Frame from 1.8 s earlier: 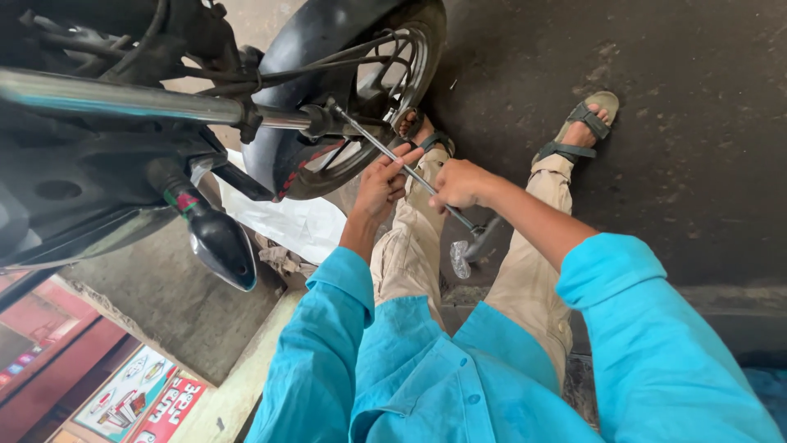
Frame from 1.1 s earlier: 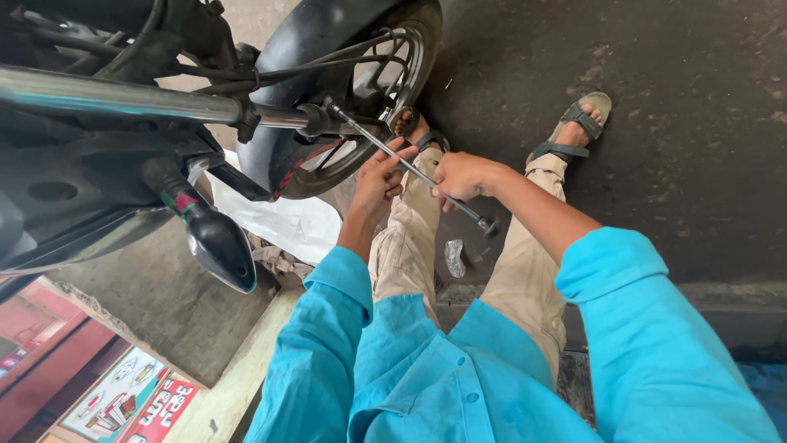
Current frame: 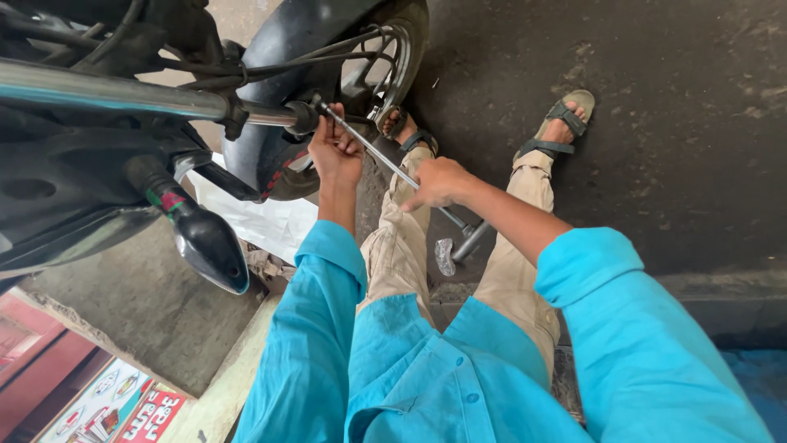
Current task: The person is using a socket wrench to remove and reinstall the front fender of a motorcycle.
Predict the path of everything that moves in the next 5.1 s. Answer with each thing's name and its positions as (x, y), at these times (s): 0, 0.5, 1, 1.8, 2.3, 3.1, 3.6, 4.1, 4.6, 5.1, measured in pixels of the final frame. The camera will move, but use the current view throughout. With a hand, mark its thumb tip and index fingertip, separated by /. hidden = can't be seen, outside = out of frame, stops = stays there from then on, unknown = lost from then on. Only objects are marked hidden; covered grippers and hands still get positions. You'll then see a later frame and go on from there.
T-handle socket wrench: (400, 174) (464, 181) (560, 166) (589, 124) (624, 117) (646, 108) (608, 111) (668, 347) outside outside
small silver bolt: (435, 82) (435, 82) (435, 82) (435, 82) (435, 82) (438, 81) (464, 84) (579, 394) outside outside
small metal flanged nut: hidden hidden (434, 115) hidden hidden hidden hidden hidden outside outside
left hand: (320, 114)/(332, 106) (319, 104)/(328, 101) (435, 121)/(440, 118) (443, 133)/(438, 138) (437, 135)/(434, 134) (439, 81)/(433, 84) (464, 92)/(464, 95) (564, 389)/(577, 377) outside outside
right hand: (408, 211)/(431, 196) (457, 210)/(479, 216) (537, 182)/(547, 195) (570, 155)/(576, 165) (595, 170)/(603, 182) (609, 177)/(615, 185) (574, 164)/(582, 173) (570, 403)/(581, 391) outside outside

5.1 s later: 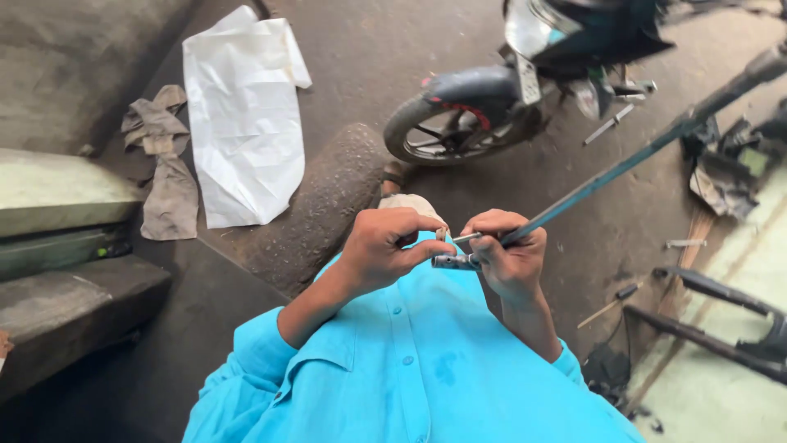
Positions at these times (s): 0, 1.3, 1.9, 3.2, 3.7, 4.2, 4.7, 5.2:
T-handle socket wrench: (596, 185) outside outside outside outside outside outside outside
small silver bolt: (466, 237) outside outside hidden hidden hidden outside outside
small metal flanged nut: (441, 234) outside outside outside outside outside outside outside
left hand: (450, 255)/(445, 233) outside outside outside outside outside outside outside
right hand: (480, 241)/(481, 228) outside outside outside outside outside outside outside

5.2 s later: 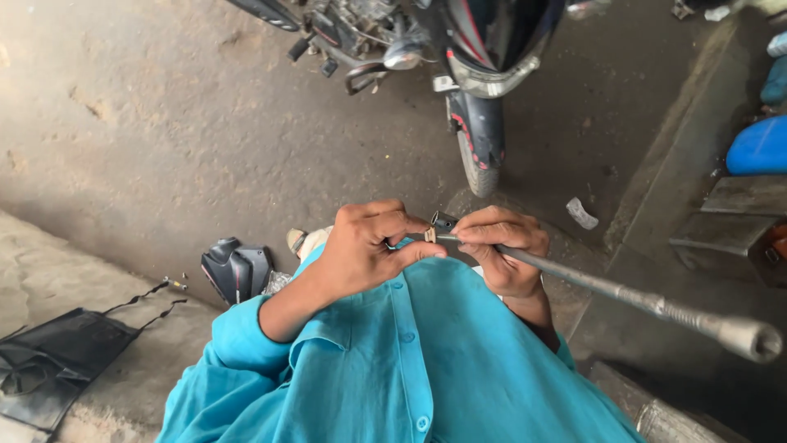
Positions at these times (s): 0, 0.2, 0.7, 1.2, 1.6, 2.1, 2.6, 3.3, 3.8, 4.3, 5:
T-handle socket wrench: (596, 283) (622, 257) (711, 176) outside outside outside outside outside outside outside outside
small silver bolt: (448, 236) (504, 229) (618, 168) (729, 116) outside outside outside outside outside outside outside
small metal flanged nut: (430, 235) (490, 226) (612, 163) (725, 112) outside outside hidden hidden hidden hidden hidden
left hand: (437, 257)/(430, 230) (494, 240)/(495, 221) (636, 177)/(646, 147) (769, 75)/(745, 53) outside outside outside outside outside outside outside
right hand: (458, 235)/(465, 232) (512, 229)/(514, 221) (617, 181)/(598, 179) (743, 122)/(731, 115) outside outside outside outside outside outside outside

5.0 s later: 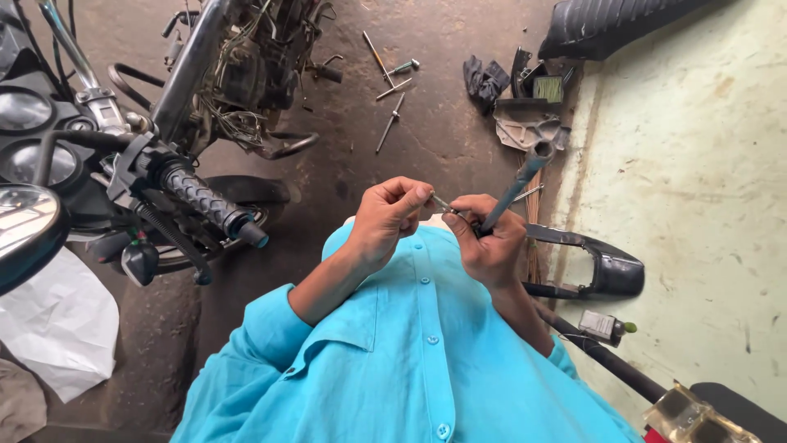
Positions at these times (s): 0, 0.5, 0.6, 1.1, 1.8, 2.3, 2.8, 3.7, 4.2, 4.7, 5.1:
T-handle socket wrench: (510, 194) (525, 192) (519, 196) (494, 210) (512, 167) (483, 193) (478, 177) (518, 147) (561, 180) (573, 185) (533, 239)
small silver bolt: (443, 203) (465, 207) (468, 208) (462, 203) (454, 195) (454, 187) (459, 189) (455, 190) (457, 194) (457, 183) (459, 184)
left hand: (422, 186)/(429, 196) (453, 192)/(451, 195) (458, 198)/(457, 198) (461, 205)/(457, 203) (447, 199)/(459, 185) (448, 200)/(455, 180) (446, 194)/(459, 182) (457, 196)/(457, 176) (454, 203)/(462, 180) (451, 194)/(459, 175) (436, 189)/(441, 167)
right hand: (448, 212)/(457, 205) (466, 214)/(473, 208) (467, 216)/(474, 210) (469, 209)/(474, 206) (464, 199)/(459, 196) (462, 191)/(466, 189) (467, 187)/(470, 193) (467, 193)/(449, 179) (474, 200)/(461, 187) (470, 190)/(467, 191) (474, 196)/(480, 184)

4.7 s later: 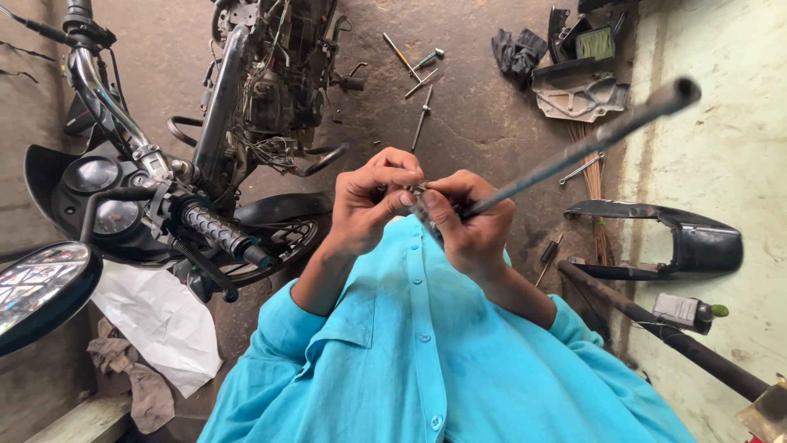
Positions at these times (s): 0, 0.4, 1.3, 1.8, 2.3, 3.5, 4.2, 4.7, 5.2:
T-handle socket wrench: (541, 172) (497, 239) (444, 193) (378, 135) (430, 84) outside (447, 73) (476, 94) (470, 92)
small silver bolt: (416, 190) (417, 190) (402, 177) (378, 152) (400, 61) (382, 15) hidden hidden hidden
left hand: (411, 201)/(416, 181) (400, 197)/(402, 175) (387, 187)/(385, 166) (371, 162)/(369, 144) (395, 85)/(393, 69) (366, 25)/(361, 22) (385, 127)/(381, 134) (376, 152)/(369, 148) (378, 150)/(376, 152)
right hand: (430, 194)/(431, 195) (427, 201)/(432, 188) (412, 185)/(420, 178) (391, 148)/(397, 144) (413, 48)/(407, 28) (391, 8)/(389, 11) (439, 88)/(438, 96) (466, 113)/(462, 119) (453, 119)/(451, 114)

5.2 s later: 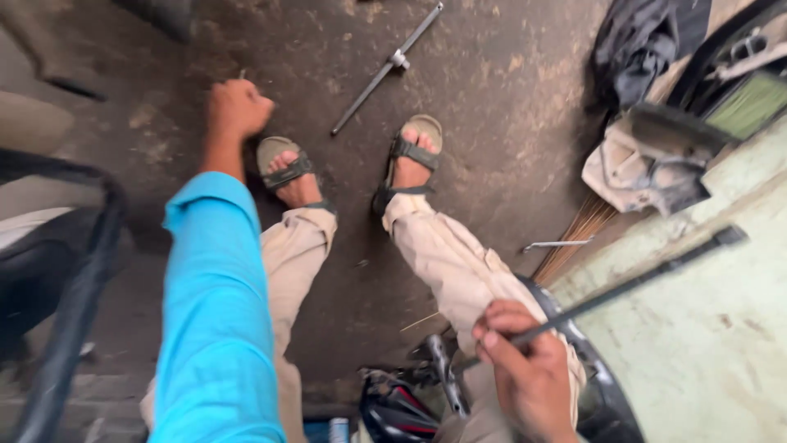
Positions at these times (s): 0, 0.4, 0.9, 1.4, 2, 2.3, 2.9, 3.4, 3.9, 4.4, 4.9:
T-handle socket wrench: (584, 308) (566, 319) (528, 296) (561, 356) (462, 286) (447, 282) (599, 320) (453, 264) (339, 262) (335, 249) (335, 249)
left hand: (264, 98)/(257, 99) (247, 80)/(226, 77) (357, 167)/(357, 169) (710, 420)/outside (683, 163)/(645, 156) (591, 168)/(549, 170) outside outside outside outside outside
right hand: (492, 339)/(495, 320) (497, 356)/(502, 332) (522, 368)/(521, 341) outside (569, 335)/(564, 328) (571, 339)/(562, 332) outside (506, 417)/(491, 422) outside outside outside

